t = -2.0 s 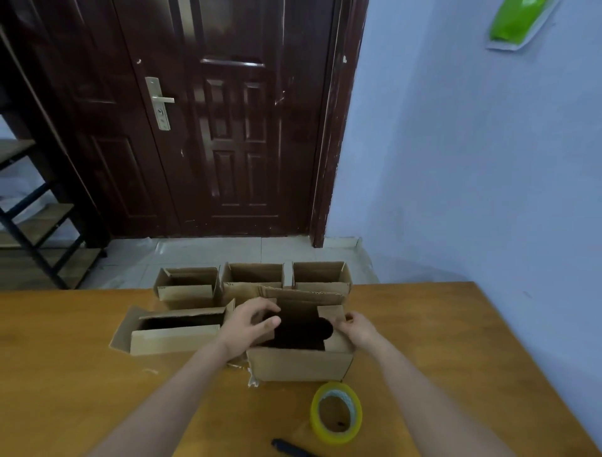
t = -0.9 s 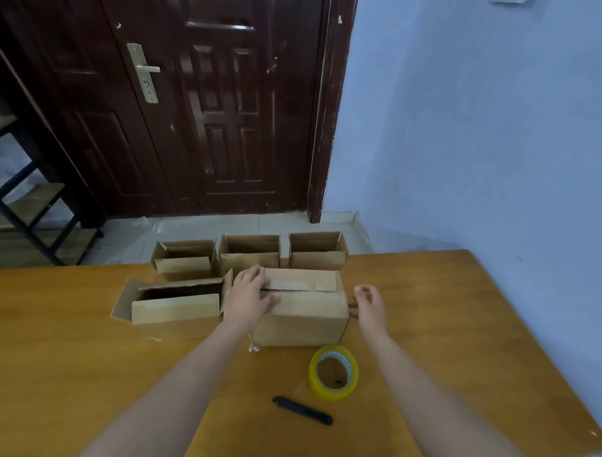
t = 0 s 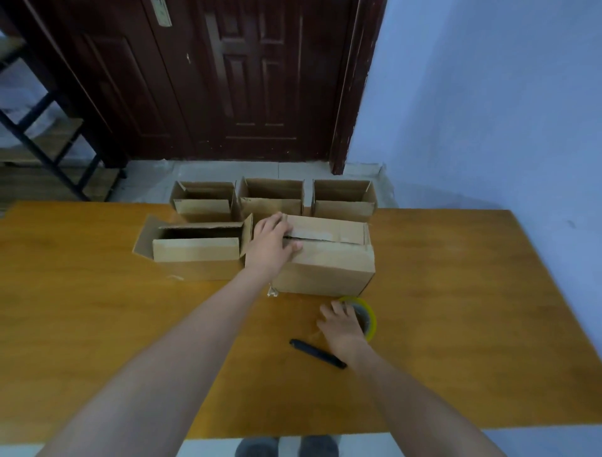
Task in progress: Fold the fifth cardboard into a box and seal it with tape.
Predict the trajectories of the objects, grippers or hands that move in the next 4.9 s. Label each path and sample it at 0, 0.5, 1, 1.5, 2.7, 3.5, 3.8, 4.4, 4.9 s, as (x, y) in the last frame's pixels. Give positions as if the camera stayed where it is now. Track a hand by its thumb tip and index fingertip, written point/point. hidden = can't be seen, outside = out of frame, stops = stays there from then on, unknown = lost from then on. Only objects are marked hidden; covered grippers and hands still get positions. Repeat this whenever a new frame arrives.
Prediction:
yellow roll of packing tape: (354, 319) (354, 321) (360, 322) (379, 334) (339, 239) (337, 225) (336, 214) (387, 208) (412, 190)
left hand: (299, 239)/(290, 220) (299, 240)/(290, 221) (299, 241)/(290, 221) (302, 237)/(297, 224) (291, 220)/(295, 231) (299, 222)/(299, 232) (287, 212)/(293, 231) (287, 202)/(289, 223) (280, 154)/(284, 181)
right hand: (335, 329)/(322, 317) (339, 335)/(317, 314) (332, 329)/(332, 339) (353, 300)/(354, 309) (300, 216)/(310, 205) (346, 234)/(343, 202) (345, 221)/(337, 186) (399, 201)/(376, 181) (413, 190)/(399, 158)

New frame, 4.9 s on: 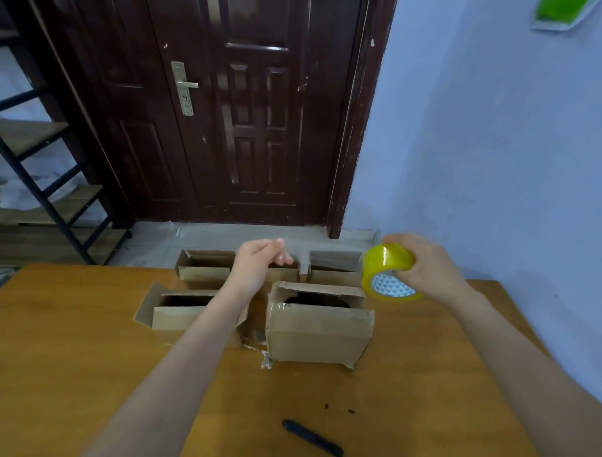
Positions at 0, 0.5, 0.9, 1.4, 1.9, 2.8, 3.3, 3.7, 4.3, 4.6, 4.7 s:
yellow roll of packing tape: (392, 273) (411, 287) (421, 302) (419, 306) (412, 312) (386, 316) (375, 317) (375, 315) (379, 318) (380, 326) (381, 331)
left hand: (280, 237)/(282, 261) (273, 258)/(274, 277) (278, 281)/(289, 296) (283, 282)/(293, 292) (277, 284)/(283, 291) (271, 287)/(272, 292) (262, 291)/(266, 295) (258, 293)/(261, 303) (262, 296)/(267, 310) (268, 296)/(272, 311) (273, 301)/(275, 317)
right hand: (396, 269)/(382, 241) (413, 281)/(410, 261) (434, 311)/(419, 290) (427, 307)/(412, 285) (408, 306)/(394, 282) (390, 309)/(372, 290) (380, 311)/(361, 293) (381, 308)/(362, 291) (388, 312)/(368, 293) (390, 321)/(371, 300) (391, 327)/(373, 306)

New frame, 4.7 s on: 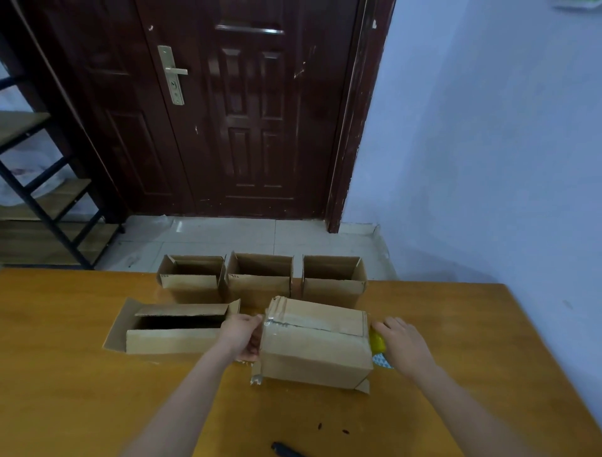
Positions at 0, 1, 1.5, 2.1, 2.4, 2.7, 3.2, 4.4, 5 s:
cardboard box with white shipping label: (315, 343) (325, 350) (326, 351) (312, 363) (310, 362) (305, 362) (306, 362) (307, 362) (311, 365)
yellow roll of packing tape: (379, 347) (383, 354) (383, 356) (377, 355) (378, 355) (378, 353) (377, 356) (384, 362) (386, 362)
black utility knife: (290, 451) (290, 451) (290, 451) (290, 451) (290, 451) (290, 451) (290, 451) (304, 453) (404, 407)
left hand: (260, 316)/(263, 334) (271, 339)/(269, 342) (310, 326)/(283, 300) (305, 342)/(310, 310) (335, 341)/(319, 310) (359, 339)/(345, 312) (354, 340)/(346, 313) (343, 355)/(366, 345) (349, 345)/(377, 346)
right hand: (391, 343)/(371, 318) (392, 356)/(377, 333) (391, 356)/(375, 332) (377, 358)/(360, 333) (373, 361)/(360, 333) (369, 357)/(360, 336) (383, 356)/(366, 335) outside/(315, 437) (405, 413)/(408, 418)

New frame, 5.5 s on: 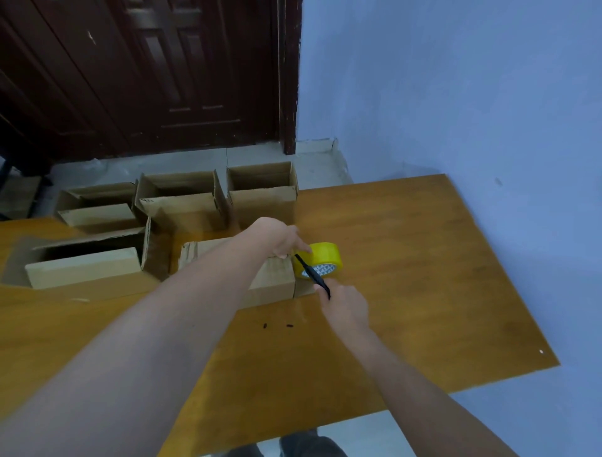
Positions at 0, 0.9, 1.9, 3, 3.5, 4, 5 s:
cardboard box with white shipping label: (241, 274) (239, 274) (237, 272) (226, 278) (220, 279) (217, 280) (227, 279)
yellow roll of packing tape: (319, 260) (316, 260) (313, 263) (326, 276) (330, 304) (329, 314) (329, 314)
black utility knife: (315, 277) (268, 352) (271, 338) stops
left hand: (277, 251)/(308, 246) (281, 252)/(308, 239) (285, 252)/(296, 246) (282, 272)/(289, 245) (262, 249)/(276, 226) (180, 256)/(160, 243) (187, 266)/(180, 263)
right hand: (318, 281)/(326, 286) (286, 353)/(266, 324) (295, 248)/(292, 247) (319, 271)/(323, 256) (315, 321)/(320, 301) (294, 266)/(308, 272) (264, 249)/(280, 252)

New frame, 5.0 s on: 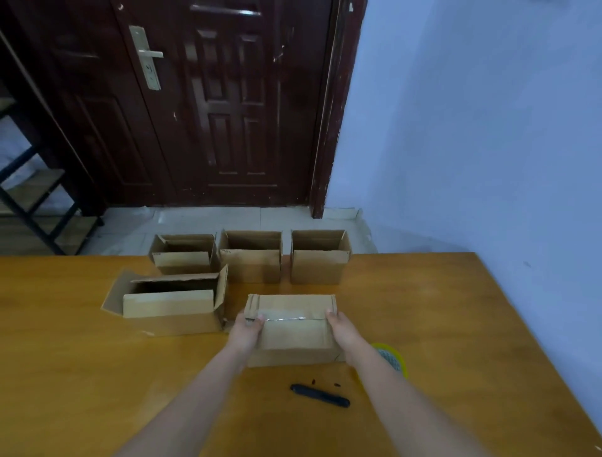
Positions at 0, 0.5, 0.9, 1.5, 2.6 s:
cardboard box with white shipping label: (293, 329) (310, 345) (316, 329) (307, 301) (311, 313)
left hand: (262, 312)/(250, 309) (254, 318)/(258, 323) (278, 327)/(266, 314) (280, 331)/(262, 310) (245, 274)/(238, 261)
right hand: (327, 304)/(334, 309) (361, 298)/(347, 317) (358, 317)/(361, 307) (341, 320)/(346, 309) (366, 252)/(370, 234)

